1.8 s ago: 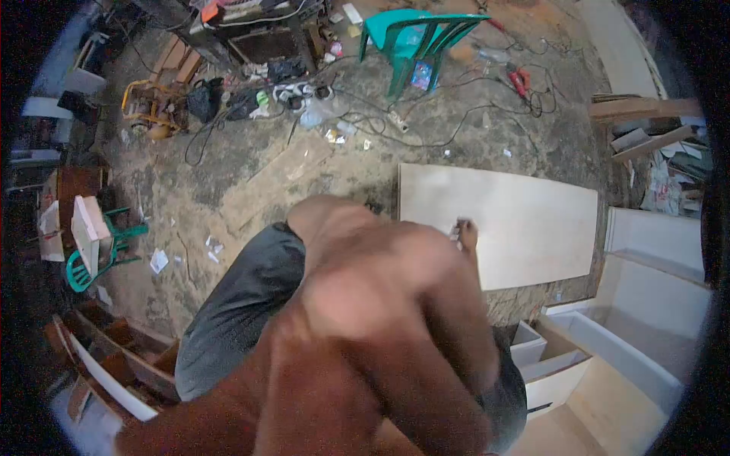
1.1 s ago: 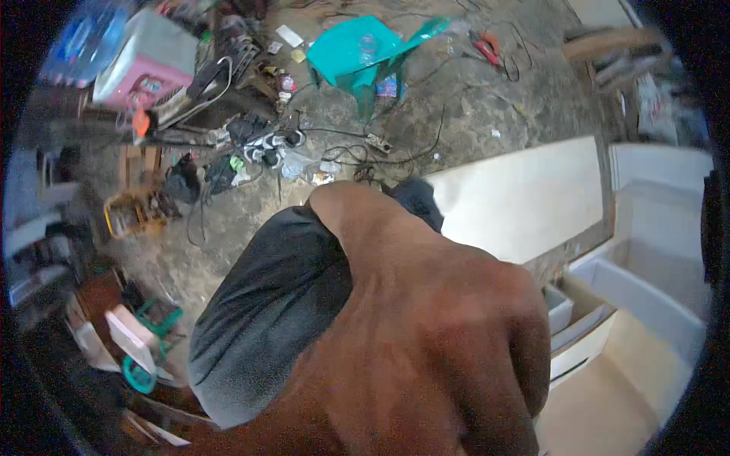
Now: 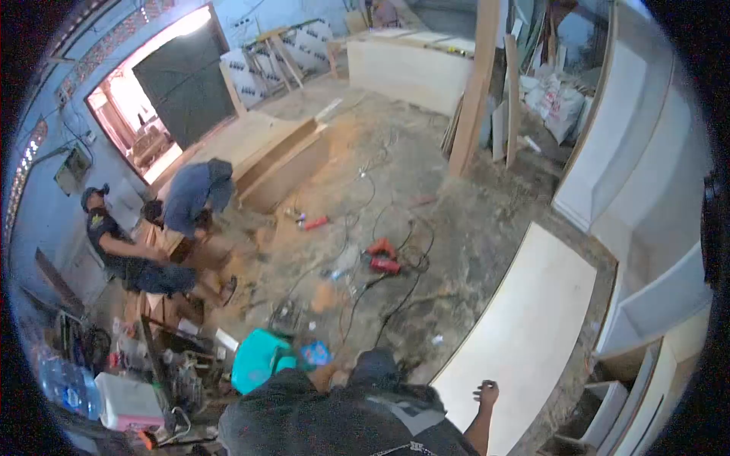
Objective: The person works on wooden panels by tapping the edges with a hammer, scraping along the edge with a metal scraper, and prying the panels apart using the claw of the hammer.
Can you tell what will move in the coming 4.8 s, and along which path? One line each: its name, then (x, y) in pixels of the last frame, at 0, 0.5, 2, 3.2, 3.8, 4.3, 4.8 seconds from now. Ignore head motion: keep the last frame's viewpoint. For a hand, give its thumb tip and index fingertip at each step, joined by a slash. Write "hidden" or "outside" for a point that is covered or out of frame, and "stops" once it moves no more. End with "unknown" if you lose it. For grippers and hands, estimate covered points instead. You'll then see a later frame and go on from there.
claw hammer with yellow and black handle: hidden (442, 48) (442, 48) (442, 48) (442, 48) (433, 50) (426, 44)
left hand: (354, 363)/(355, 353) (381, 294)/(376, 296) (413, 172)/(407, 177) (383, 112)/(381, 118) (377, 52)/(376, 54) (404, 80)/(406, 85) (398, 87)/(399, 91)
right hand: (484, 377)/(484, 379) (524, 267)/(524, 268) (485, 150)/(486, 154) (436, 88)/(438, 90) (429, 52)/(429, 54) (423, 46)/(424, 44) (420, 47)/(420, 47)

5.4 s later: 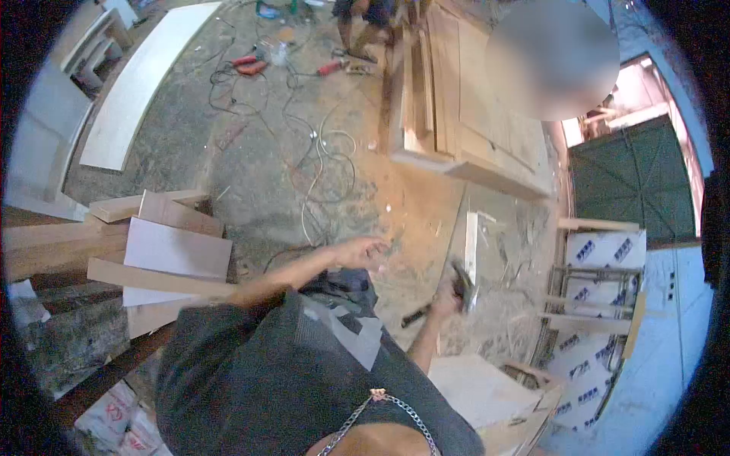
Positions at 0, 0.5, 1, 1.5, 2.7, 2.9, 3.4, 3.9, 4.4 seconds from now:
claw hammer with yellow and black handle: (443, 301) (241, 173) (201, 92) (247, 71) outside outside outside outside outside
left hand: (381, 268)/(387, 245) (240, 149)/(245, 159) (200, 74)/(210, 80) (151, 85)/(152, 91) (150, 55)/(150, 59) (152, 50)/(153, 53) outside outside outside
right hand: (456, 273)/(463, 272) (256, 159)/(262, 143) (212, 100)/(217, 97) (240, 76)/(251, 79) outside outside outside outside outside

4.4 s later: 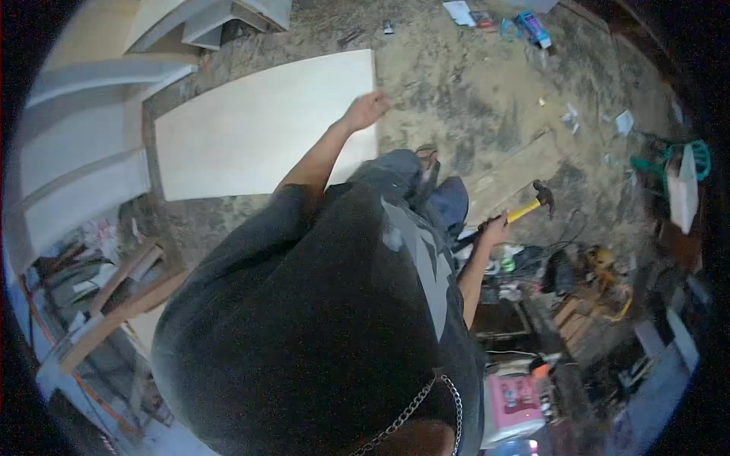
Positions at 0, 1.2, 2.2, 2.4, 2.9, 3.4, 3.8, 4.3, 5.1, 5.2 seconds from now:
claw hammer with yellow and black handle: (511, 218) (451, 59) (393, 50) (391, 48) (389, 46) (387, 46) (385, 40) (388, 49) stops
large pale plywood sheet: (268, 128) (268, 128) (310, 120) (306, 116) (307, 112) (307, 108) (308, 105) (310, 101) (318, 97) (318, 97)
left hand: (391, 101)/(387, 95) (383, 111)/(372, 112) (371, 91)/(367, 81) stops
right hand: (504, 206)/(491, 212) (445, 60)/(454, 64) (396, 52)/(400, 51) (394, 50)/(398, 49) stops

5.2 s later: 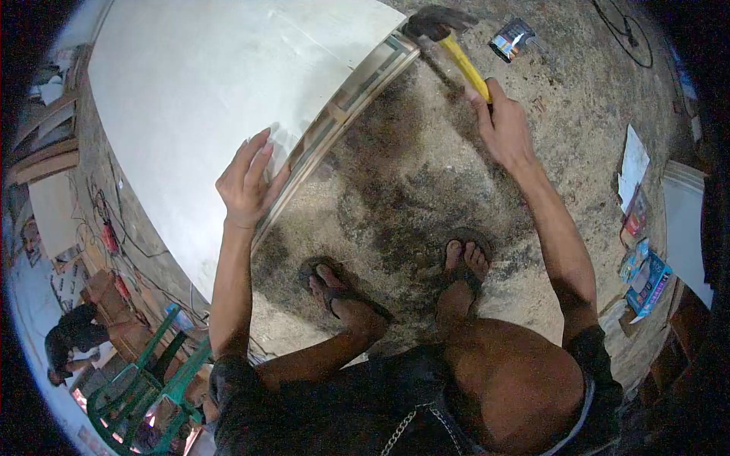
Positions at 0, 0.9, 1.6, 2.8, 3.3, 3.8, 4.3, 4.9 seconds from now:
claw hammer with yellow and black handle: (471, 74) (495, 100) (586, 205) hidden hidden hidden hidden hidden
large pale plywood sheet: (211, 74) (205, 69) (182, 87) (87, 153) stops
left hand: (286, 157)/(270, 137) (293, 158)/(275, 138) (309, 150)/(304, 136) (251, 315)/(224, 261) (225, 372)/(184, 312) (230, 395)/(186, 338) stops
right hand: (471, 90)/(484, 92) (489, 95)/(489, 102) (587, 193)/(577, 194) outside outside outside outside outside

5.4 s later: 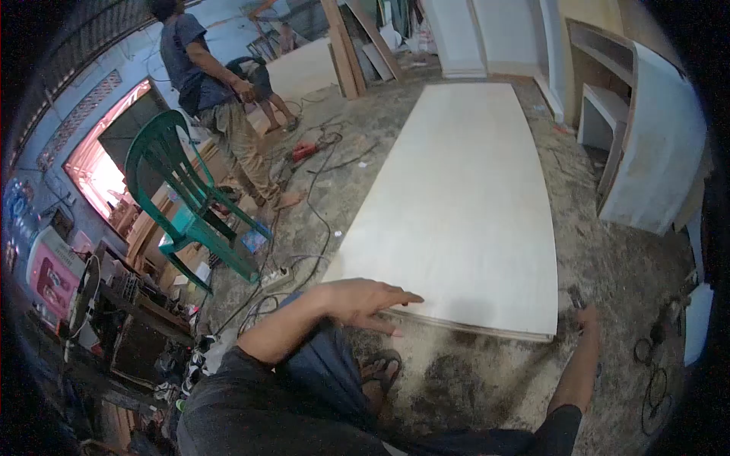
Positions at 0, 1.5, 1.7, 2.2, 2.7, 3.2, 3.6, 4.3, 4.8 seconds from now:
left hand: (401, 333)/(418, 295) (329, 278)/(323, 284) (328, 277)/(322, 285) (301, 261)/(315, 273) (300, 266)/(312, 276) stops
right hand: (577, 309)/(583, 304) (560, 308)/(563, 309) (561, 306)/(565, 307) (565, 289)/(571, 299) (566, 292)/(573, 299) (565, 296)/(573, 300) (563, 298)/(574, 302) (559, 301)/(566, 308) (557, 303)/(562, 313)

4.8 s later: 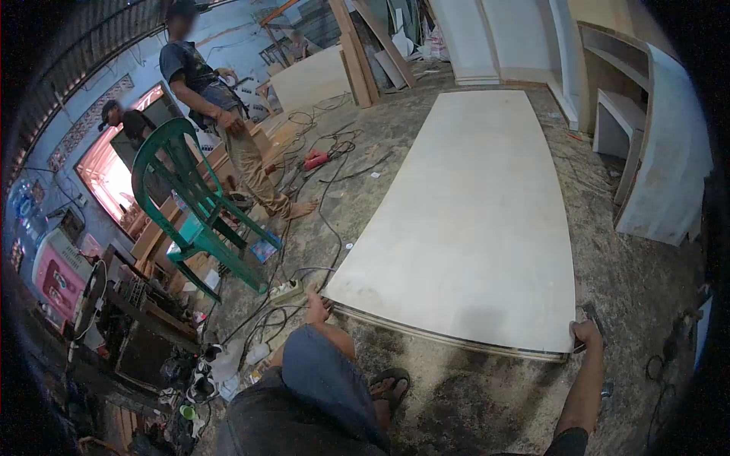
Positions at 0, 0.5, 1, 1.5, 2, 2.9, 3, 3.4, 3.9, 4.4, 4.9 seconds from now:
large pale plywood sheet: (477, 204) (477, 205) (483, 211) (482, 211) (475, 208) (478, 208) (479, 207) (479, 208) (470, 214) (454, 242) (456, 247)
left hand: (313, 281)/(325, 292) (315, 282)/(326, 294) (324, 280)/(330, 296) (320, 282)/(327, 293) (330, 285)/(335, 294) (347, 299)/(355, 309) (347, 297)/(355, 309) (347, 302)/(352, 310) (349, 306)/(351, 308) (351, 307)/(348, 305) (355, 311)/(352, 310)

